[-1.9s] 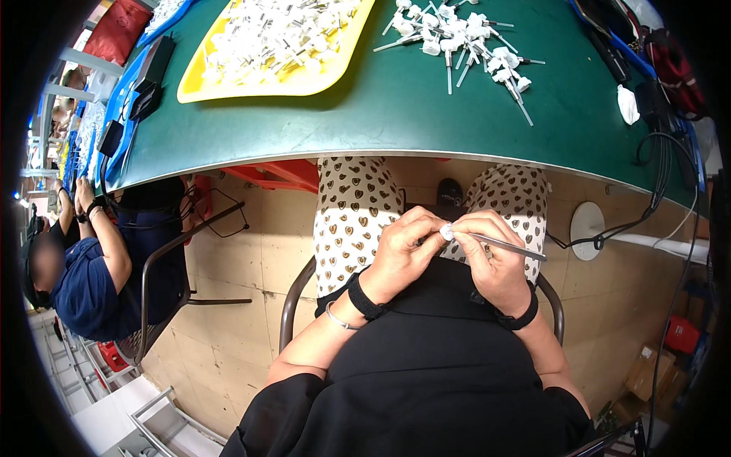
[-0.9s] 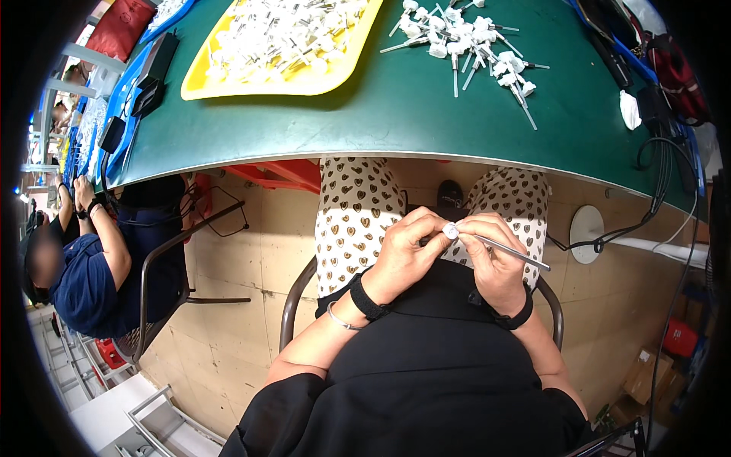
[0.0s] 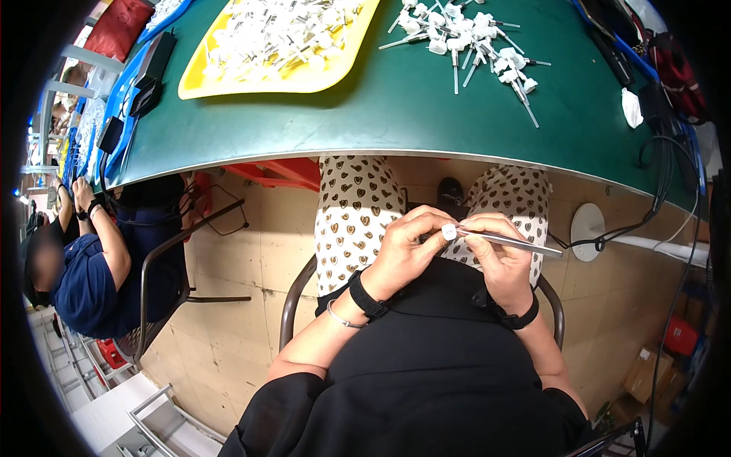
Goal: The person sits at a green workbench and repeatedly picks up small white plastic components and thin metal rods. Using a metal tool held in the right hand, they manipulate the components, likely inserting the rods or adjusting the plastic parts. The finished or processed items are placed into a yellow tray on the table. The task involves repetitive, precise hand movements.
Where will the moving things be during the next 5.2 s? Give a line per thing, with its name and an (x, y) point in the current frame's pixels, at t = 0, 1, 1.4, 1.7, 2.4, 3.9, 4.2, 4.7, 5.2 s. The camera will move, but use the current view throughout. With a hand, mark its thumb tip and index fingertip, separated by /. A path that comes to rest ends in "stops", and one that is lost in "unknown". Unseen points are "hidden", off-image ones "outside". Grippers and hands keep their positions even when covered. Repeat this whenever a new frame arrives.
metal tweezers: (511, 242) (510, 240) (508, 242) (511, 242) (537, 234) (531, 245) (518, 240) (512, 238) (507, 246)
white plastic pump component: (455, 48) (455, 48) (455, 48) (455, 48) (455, 48) (452, 235) (450, 229) (450, 229) (453, 235)
left hand: (452, 233)/(452, 228) (437, 226)/(442, 217) (443, 225)/(441, 221) (445, 226)/(444, 221) (385, 26)/outside (454, 238)/(457, 232) (453, 236)/(458, 224) (451, 236)/(454, 229) (452, 242)/(460, 231)
right hand: (465, 237)/(467, 226) (466, 238)/(469, 222) (462, 240)/(466, 225) (464, 241)/(468, 226) (494, 228)/(498, 216) (486, 243)/(488, 229) (473, 239)/(475, 227) (467, 234)/(467, 226) (460, 238)/(461, 229)

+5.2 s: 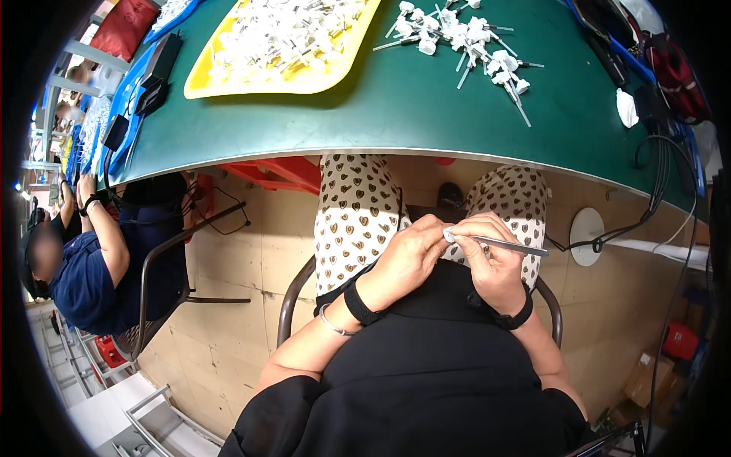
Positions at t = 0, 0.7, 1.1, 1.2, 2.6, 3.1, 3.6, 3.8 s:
metal tweezers: (503, 244) (510, 237) stops

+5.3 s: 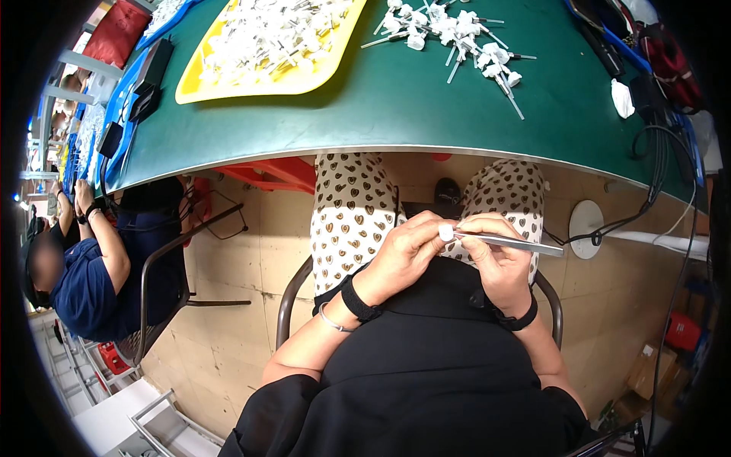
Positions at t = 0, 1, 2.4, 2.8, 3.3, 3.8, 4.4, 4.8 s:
metal tweezers: (511, 241) (509, 237) (517, 230) (518, 221) (522, 217) (525, 217) (529, 220) (517, 230)
white plastic pump component: (496, 73) (496, 73) (496, 73) (496, 73) (496, 73) (485, 104) (468, 150) (442, 221)
left hand: (448, 235)/(454, 229) (452, 238)/(456, 232) (446, 237)/(458, 228) (444, 238)/(456, 222) (283, 18)/outside (515, 94)/(496, 76) (459, 174)/(462, 152) (443, 234)/(443, 225)
right hand: (463, 237)/(464, 227) (461, 234)/(460, 227) (474, 230)/(472, 218) (480, 221)/(476, 210) (485, 215)/(482, 205) (488, 214)/(484, 204) (492, 217)/(487, 206) (473, 230)/(472, 217)

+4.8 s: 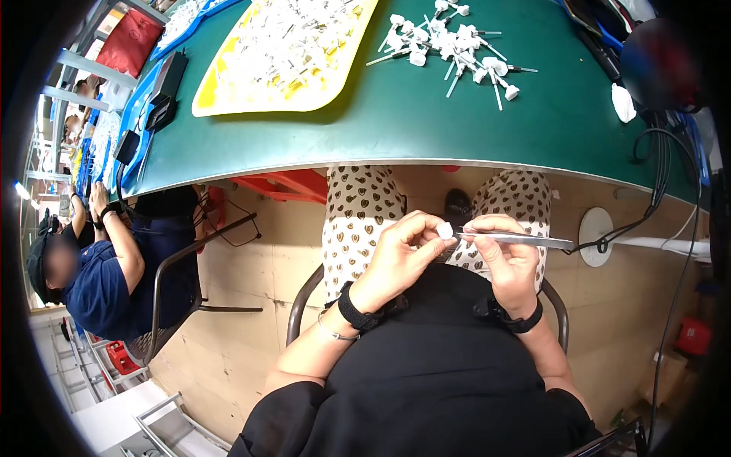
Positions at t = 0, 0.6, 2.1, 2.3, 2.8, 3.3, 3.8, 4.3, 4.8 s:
right hand: (475, 239)/(474, 226) (463, 234)/(461, 226) (465, 237)/(463, 229) (462, 237)/(459, 231) (465, 237)/(460, 232) (464, 238)/(461, 233) (468, 236)/(465, 232) (462, 240)/(459, 238) (464, 240)/(462, 231)

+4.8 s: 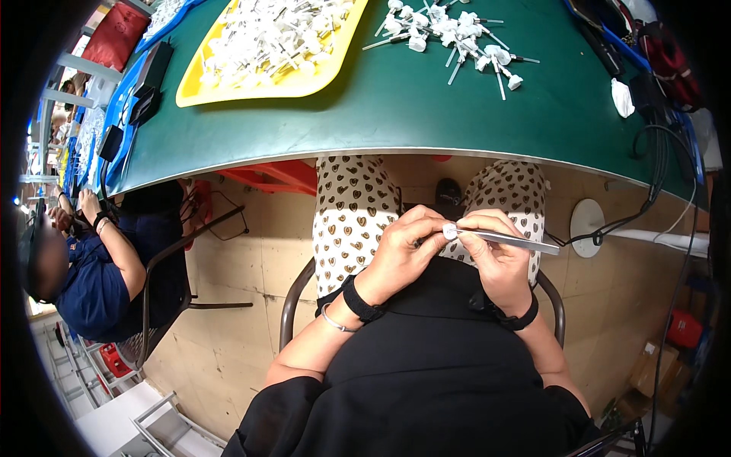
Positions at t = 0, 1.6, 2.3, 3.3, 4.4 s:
metal tweezers: (509, 239) (495, 242) (525, 227) (532, 222) (529, 232)
white plastic pump component: (449, 231) (446, 235) (437, 219) hidden hidden
white plastic pump component: (514, 82) (514, 82) (514, 82) hidden (453, 227)
left hand: (448, 236)/(450, 227) (446, 239)/(450, 229) (439, 225)/(443, 214) (493, 79)/(496, 74) (449, 238)/(451, 229)
right hand: (464, 233)/(462, 223) (455, 233)/(454, 227) (484, 224)/(482, 213) (493, 218)/(489, 207) (488, 232)/(487, 214)

